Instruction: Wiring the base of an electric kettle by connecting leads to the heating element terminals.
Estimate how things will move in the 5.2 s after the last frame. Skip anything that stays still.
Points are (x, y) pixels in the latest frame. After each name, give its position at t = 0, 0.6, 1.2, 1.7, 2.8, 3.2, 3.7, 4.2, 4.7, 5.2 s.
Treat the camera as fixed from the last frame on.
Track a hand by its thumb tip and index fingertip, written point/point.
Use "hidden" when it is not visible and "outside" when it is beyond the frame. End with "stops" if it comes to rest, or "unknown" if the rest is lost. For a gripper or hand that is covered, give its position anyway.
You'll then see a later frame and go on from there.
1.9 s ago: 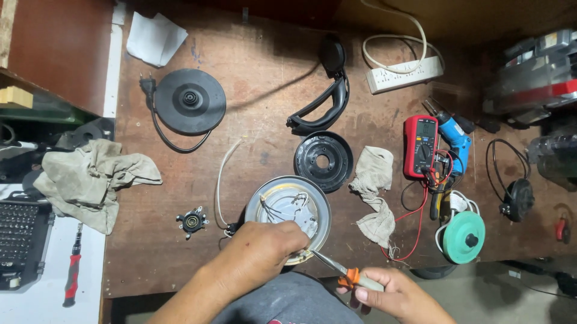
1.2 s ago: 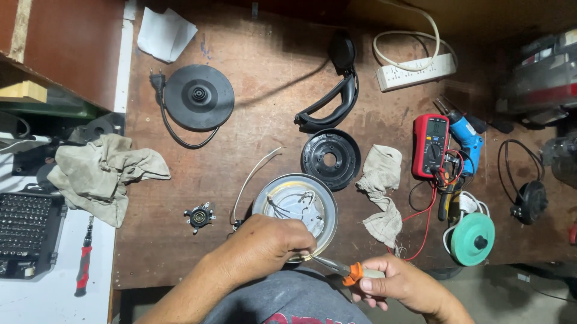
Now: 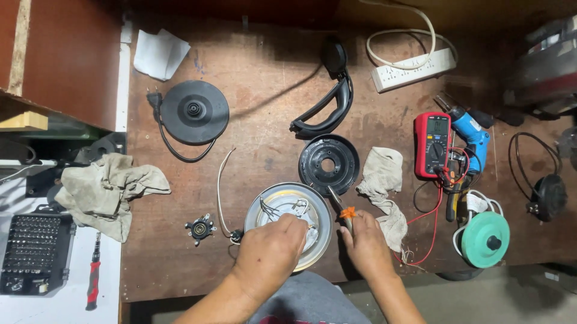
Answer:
steel kettle body with heating plate: (288, 225) (288, 225) (288, 230) (283, 227) (289, 232) (289, 232) (291, 233) (292, 232) (289, 235) (291, 239)
white lead wire with small switch: (232, 235) (229, 233) (230, 237) (216, 217) (231, 214) (217, 217) (219, 222) (224, 210) (229, 204) (233, 219)
left hand: (298, 231)/(294, 240) (291, 234)/(296, 238) (295, 231)/(301, 231) (296, 233)/(304, 231) (293, 234)/(284, 241) (295, 236)/(284, 242) (299, 235)/(284, 233) (305, 218)/(299, 226) (296, 224)/(290, 234) (285, 233)/(285, 236)
right hand: (343, 230)/(354, 219) (337, 236)/(346, 222) (321, 210)/(312, 191) (319, 208)/(309, 192) (309, 211)/(296, 201) (300, 202)/(299, 208) (307, 207)/(306, 208) (314, 213)/(306, 208) (311, 213)/(303, 208) (326, 210)/(315, 202)

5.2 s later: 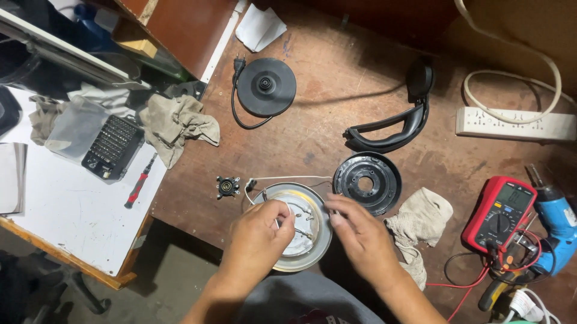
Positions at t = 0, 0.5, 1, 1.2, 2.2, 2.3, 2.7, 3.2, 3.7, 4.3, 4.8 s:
orange-handled needle-nose pliers: hidden (348, 233) (354, 244) (344, 236) (336, 238) (336, 239) (338, 236) (334, 245) stops
left hand: (289, 219)/(287, 222) (295, 225)/(295, 239) (297, 227)/(290, 236) (296, 224)/(292, 237) (291, 233)/(295, 241) (291, 234)/(294, 242) (294, 225)/(286, 239) (292, 221)/(285, 228) stops
right hand: (338, 218)/(330, 206) (346, 243)/(354, 235) (350, 261)/(366, 250) (339, 256)/(344, 239) (334, 254)/(339, 236) (334, 255)/(339, 236) (335, 256)/(340, 236) (329, 264)/(333, 242) (328, 267)/(328, 243) (326, 266)/(331, 244) (325, 265)/(332, 246)

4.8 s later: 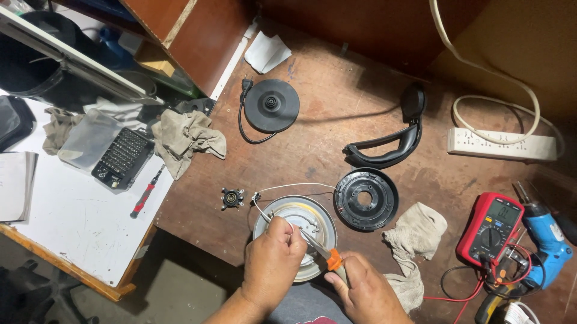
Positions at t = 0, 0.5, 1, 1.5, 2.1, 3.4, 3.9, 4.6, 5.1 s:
orange-handled needle-nose pliers: (333, 260) (340, 260) (358, 274) (347, 282) (341, 279) (341, 279) (382, 270) (348, 254) (377, 264)
white lead wire with small switch: (256, 195) (257, 196) (257, 198) (246, 208) (241, 206) (239, 208) (244, 206) (253, 197) (250, 201)
left hand: (296, 232)/(288, 237) (293, 232)/(285, 239) (288, 266)/(285, 266) (277, 272)/(284, 272) (277, 268)/(281, 274) (277, 270)/(283, 272) (295, 232)/(283, 245) (295, 235)/(295, 248) (296, 233)/(293, 248)
right hand: (327, 278)/(334, 260) (337, 280)/(336, 256) (362, 294)/(365, 273) (352, 297)/(363, 290) (351, 297)/(353, 282) (351, 297)/(359, 285) (377, 286)/(392, 286) (350, 255)/(349, 242) (324, 217)/(313, 203)

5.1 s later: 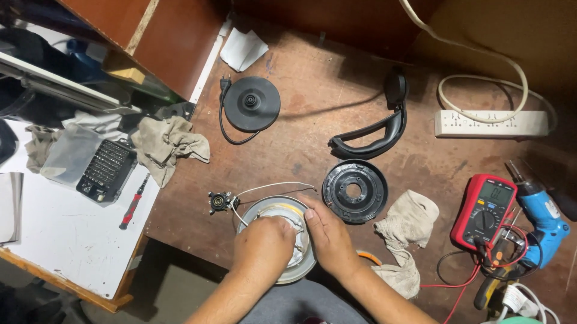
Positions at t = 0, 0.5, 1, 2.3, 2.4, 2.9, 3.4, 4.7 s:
white lead wire with small switch: (234, 201) (244, 193) (239, 201) (227, 211) (228, 212) (229, 213) (224, 212) (235, 195)
left hand: (283, 229)/(281, 244) (293, 231)/(284, 250) (287, 236)/(283, 248) (292, 236)/(294, 242) (292, 236)/(297, 241) (289, 235)/(290, 248) (282, 241)/(288, 247) (221, 258)/(221, 233)
right hand: (309, 211)/(298, 197) (309, 213)/(300, 198) (308, 212)/(300, 198) (304, 216)/(296, 204) (304, 216)/(296, 203) (302, 218)/(295, 202) (297, 238)/(293, 234) (295, 250)/(294, 234)

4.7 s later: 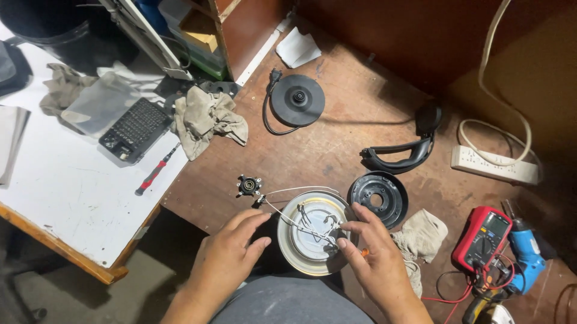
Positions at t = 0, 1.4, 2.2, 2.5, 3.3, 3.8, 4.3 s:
black round kettle thermostat connector: (249, 185) (249, 185) (261, 209) (306, 222) (300, 226) (307, 224) (307, 228)
left hand: (266, 239)/(267, 216) (233, 213)/(238, 209) (261, 223)/(266, 195) (301, 239)/(310, 212) (295, 241)/(306, 215) (303, 240)/(312, 214) (302, 242)/(311, 217)
right hand: (343, 242)/(341, 228) (352, 229)/(356, 241) (348, 235)/(350, 244) (343, 237)/(344, 241) (336, 228)/(338, 217) (333, 230)/(340, 224) (334, 228)/(337, 225)

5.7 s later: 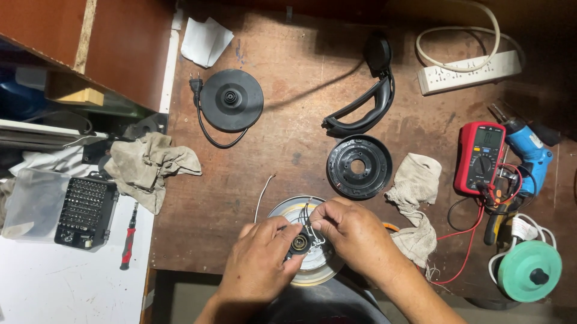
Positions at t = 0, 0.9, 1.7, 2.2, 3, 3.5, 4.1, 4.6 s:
white lead wire with small switch: (259, 203) (259, 203) (259, 203) (259, 203) (259, 203) (259, 203) (247, 276) (270, 299)
left hand: (299, 257)/(298, 227) (301, 257)/(301, 227) (302, 254)/(301, 228) (299, 252)/(295, 219) (283, 253)/(290, 212) (240, 236)/(237, 211) (250, 275)/(257, 264) (262, 306)/(269, 300)
right hand: (314, 223)/(317, 226) (317, 223)/(324, 229) (318, 223)/(326, 228) (345, 232)/(341, 226) (327, 252)/(328, 231) (329, 236)/(326, 228) (351, 257)/(346, 248) (286, 274)/(282, 254)

